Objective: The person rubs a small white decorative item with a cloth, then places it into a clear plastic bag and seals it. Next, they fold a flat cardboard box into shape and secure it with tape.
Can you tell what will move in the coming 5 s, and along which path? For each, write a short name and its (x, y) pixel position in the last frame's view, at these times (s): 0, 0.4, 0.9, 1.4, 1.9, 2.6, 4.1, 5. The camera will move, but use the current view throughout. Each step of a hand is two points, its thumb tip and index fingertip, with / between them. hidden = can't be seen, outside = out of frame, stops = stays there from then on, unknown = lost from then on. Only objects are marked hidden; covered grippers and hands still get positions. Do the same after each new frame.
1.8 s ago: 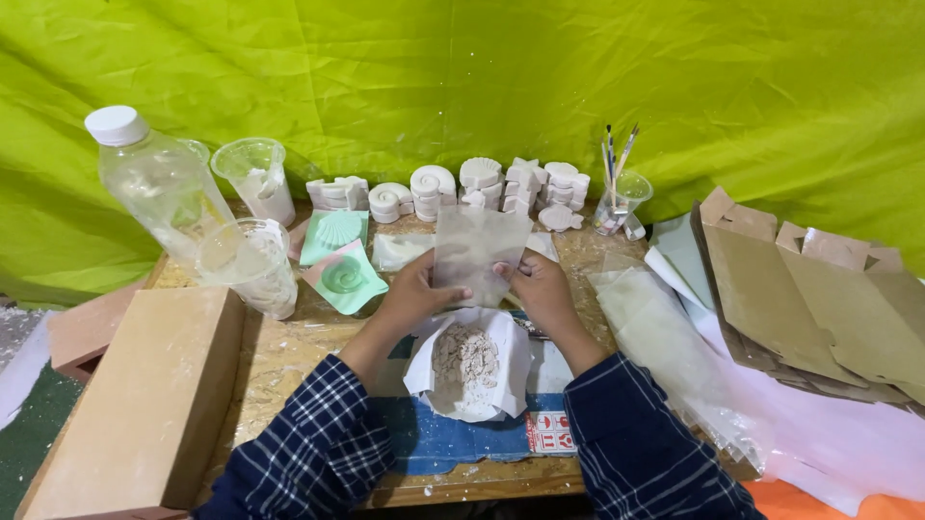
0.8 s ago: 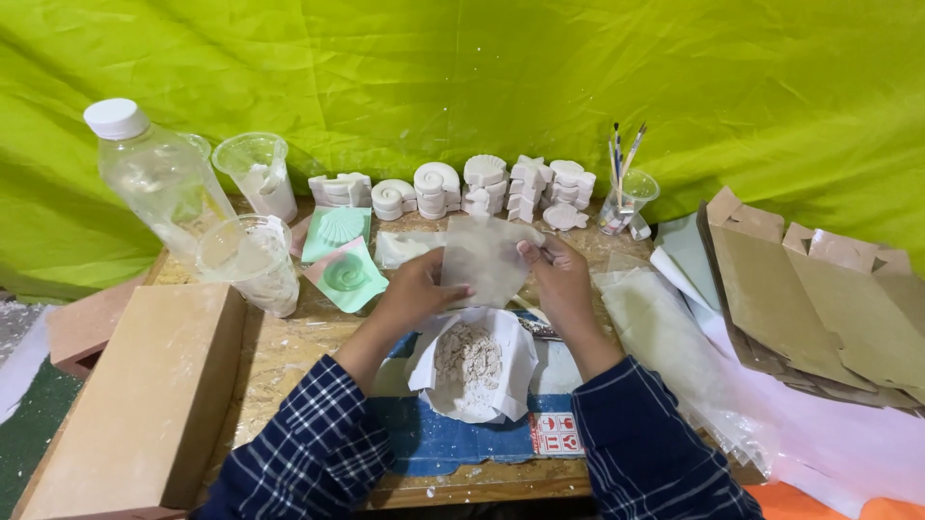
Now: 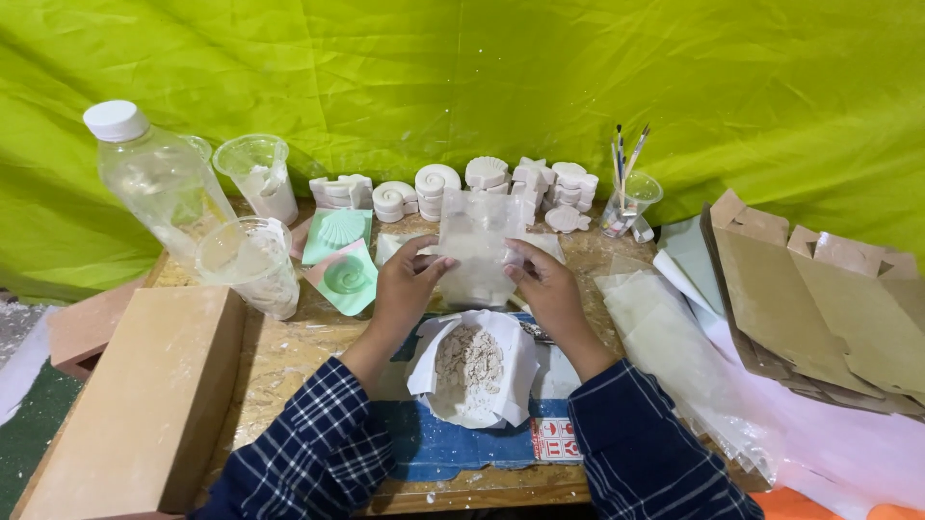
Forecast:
clear plastic bag with white plaster shell: (478, 253) (477, 272) (476, 280) (478, 277) (474, 273) (484, 293) (476, 262) (478, 266)
left hand: (452, 260)/(441, 238) (455, 265)/(435, 229) (472, 288)/(462, 236) (459, 265)/(466, 258) (438, 258)/(434, 244) (468, 297)/(476, 286) (467, 269)/(451, 238) (440, 267)/(443, 241)
right hand: (508, 268)/(509, 241) (513, 263)/(517, 255) (512, 262)/(510, 255) (503, 271)/(500, 254) (506, 268)/(514, 253) (504, 284)/(500, 279) (493, 278)/(501, 265) (499, 275)/(507, 254)

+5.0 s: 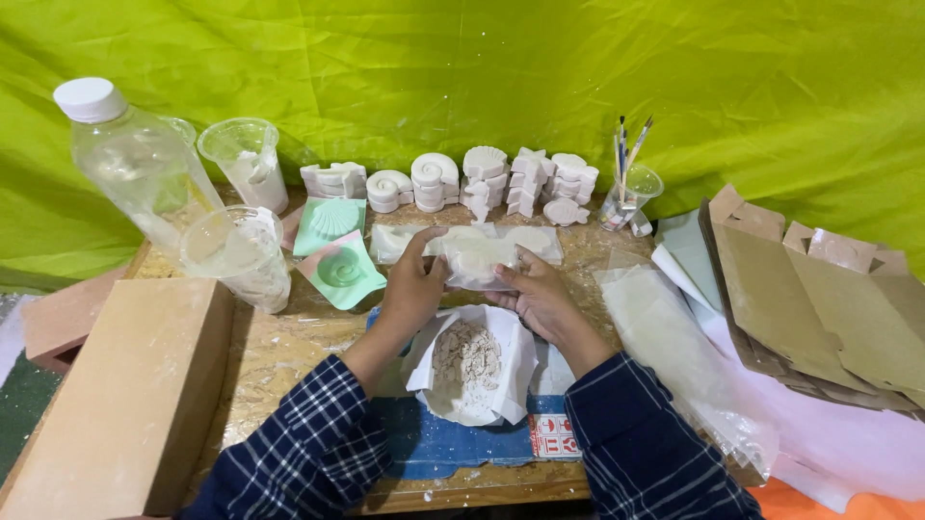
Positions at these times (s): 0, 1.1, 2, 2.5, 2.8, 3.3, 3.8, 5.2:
clear plastic bag with white plaster shell: (478, 260) (478, 260) (485, 256) (490, 253) (491, 254) (551, 229) (580, 240) (583, 248)
paper-lined bowl of plaster crumbs: (471, 365) (471, 365) (471, 365) (471, 365) (471, 365) (471, 365) (471, 365) (443, 331)
plaster-speckled metal tool: (541, 328) (541, 328) (541, 328) (541, 328) (541, 328) (541, 328) (541, 328) (518, 310)
thin white adhesive backing strip: hidden hidden hidden hidden (446, 260) (420, 250) (416, 246) hidden
left hand: (440, 261)/(442, 234) (450, 249)/(441, 235) (449, 261)/(442, 241) (457, 260)/(462, 270) (456, 253)/(464, 264) (426, 243)/(435, 244) (418, 247)/(425, 239) (409, 315)/(395, 311)
right hand: (499, 269)/(507, 248) (491, 271)/(532, 223) (504, 260)/(534, 230) (508, 258)/(540, 227) (506, 259)/(539, 226) (571, 233)/(607, 210) (589, 241)/(600, 231) (531, 324)/(526, 305)

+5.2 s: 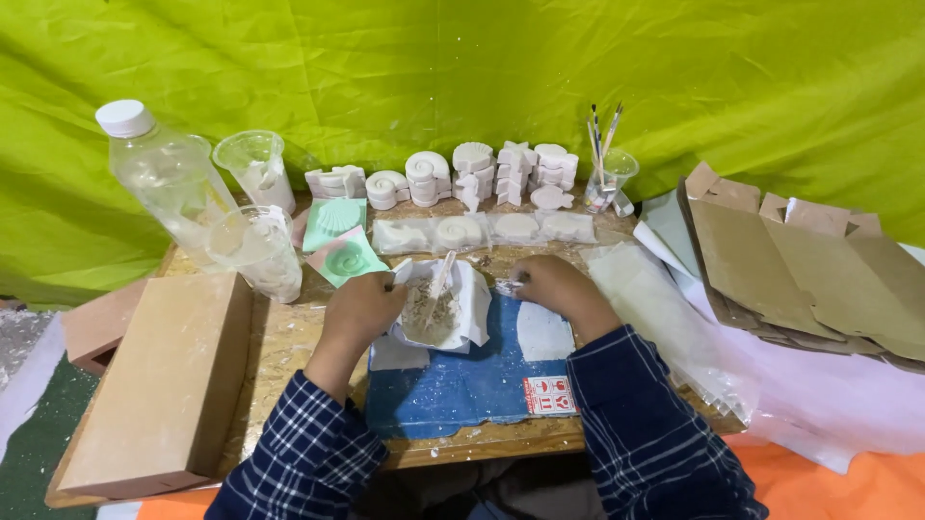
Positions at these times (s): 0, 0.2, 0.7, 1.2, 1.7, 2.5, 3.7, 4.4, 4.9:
paper-lined bowl of plaster crumbs: (438, 305) (438, 306) (437, 300) (410, 239) (326, 218) stops
plaster-speckled metal tool: (509, 287) (523, 251) (322, 219) stops
flat brown cardboard box blank: (805, 266) (805, 266) (805, 266) (805, 266) (805, 266) (829, 271) (608, 350) (529, 274) (524, 291)
left hand: (405, 288)/(394, 289) (410, 290)/(390, 279) (389, 282)/(386, 287) (481, 348)/(463, 347) (460, 343)/(439, 346) (398, 259)/(409, 278) (474, 323)/(459, 279) (388, 297)/(394, 280) (386, 405)/(406, 353)
right hand: (518, 295)/(513, 280) (515, 245)/(527, 211) (460, 284)/(485, 244) (449, 234)/(435, 208) (345, 212)/(351, 189) (735, 312)/(746, 290) (618, 382)/(622, 347) (683, 328)/(668, 314) (528, 406)/(530, 362)

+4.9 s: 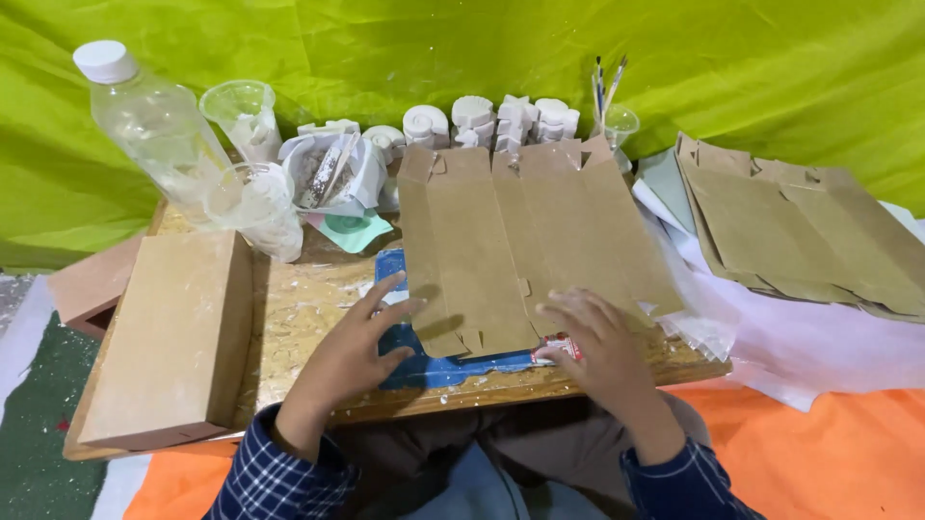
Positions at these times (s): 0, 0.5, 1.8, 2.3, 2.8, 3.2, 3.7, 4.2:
flat brown cardboard box blank: (529, 246) (533, 241) (522, 187) stops
left hand: (405, 351)/(423, 301) (455, 291)/(461, 285) (472, 294)/(472, 283) (473, 291)/(471, 287) (481, 299)/(472, 293) (478, 321)/(470, 296) (469, 311)/(476, 289) (475, 306)/(476, 297)
right hand: (538, 351)/(541, 309) (489, 323)/(482, 325) (489, 300)/(481, 295) (491, 300)/(483, 295) (490, 301)/(487, 305) (488, 312)/(489, 292) (491, 316)/(489, 296) (495, 268)/(484, 266)

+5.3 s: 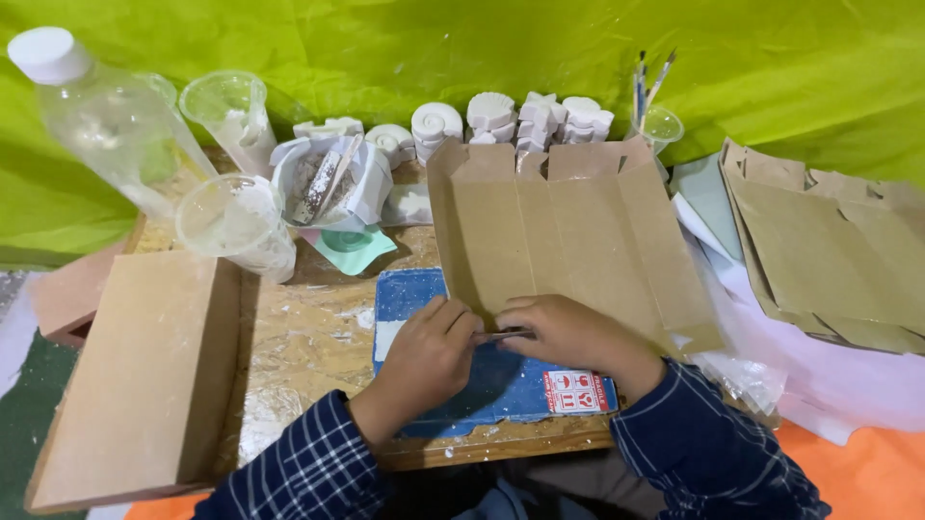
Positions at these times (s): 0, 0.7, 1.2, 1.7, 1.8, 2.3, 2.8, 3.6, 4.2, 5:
flat brown cardboard box blank: (561, 246) (513, 419) (594, 374) (486, 290) (483, 293) (489, 281) (487, 281) (476, 281) stops
left hand: (479, 333)/(476, 331) (461, 318)/(378, 248) (443, 424)/(424, 409) (527, 394)/(568, 372) (548, 412)/(550, 365) (567, 363)/(566, 354) (575, 374)/(579, 364) (573, 365)/(588, 364) (570, 369)/(584, 368) (577, 376)/(593, 369)
right hand: (502, 347)/(495, 340) outside (875, 358)/(739, 286) (594, 268)/(610, 227) (597, 255)/(610, 221) (649, 253)/(638, 235) (635, 355)/(623, 345) (612, 385)/(602, 382) stops

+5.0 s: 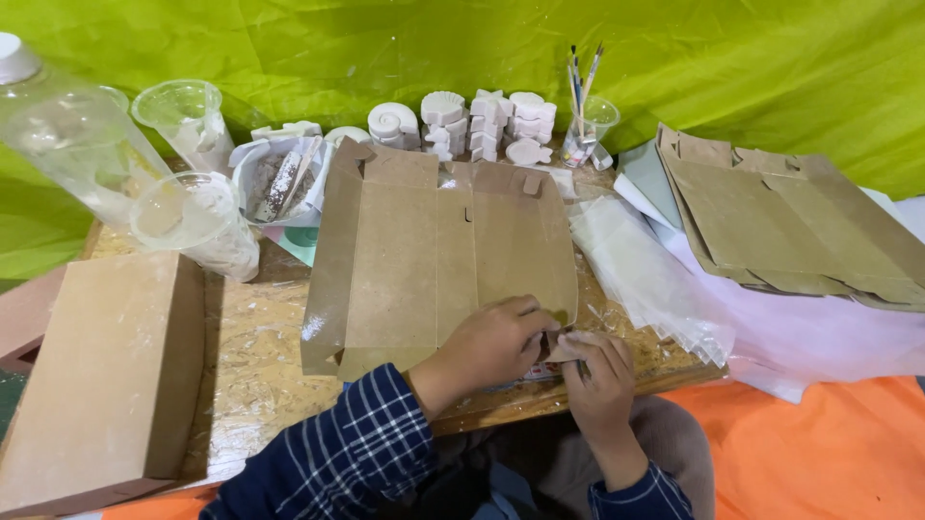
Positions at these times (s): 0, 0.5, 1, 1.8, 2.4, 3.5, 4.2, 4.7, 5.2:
left hand: (539, 337)/(554, 330) (528, 338)/(567, 327) (533, 338)/(563, 333) (536, 342)/(556, 345) (534, 343)/(557, 333) (555, 363)/(544, 339) (557, 367)/(553, 341) (544, 347)/(542, 349) (563, 363)/(553, 348)
right hand: (569, 345)/(561, 341) (572, 345)/(562, 344) (565, 343)/(559, 341) (568, 345)/(557, 342) (564, 346)/(558, 343) (569, 351)/(566, 344) (581, 352)/(568, 355) (575, 347)/(569, 355) (592, 353)/(580, 339)

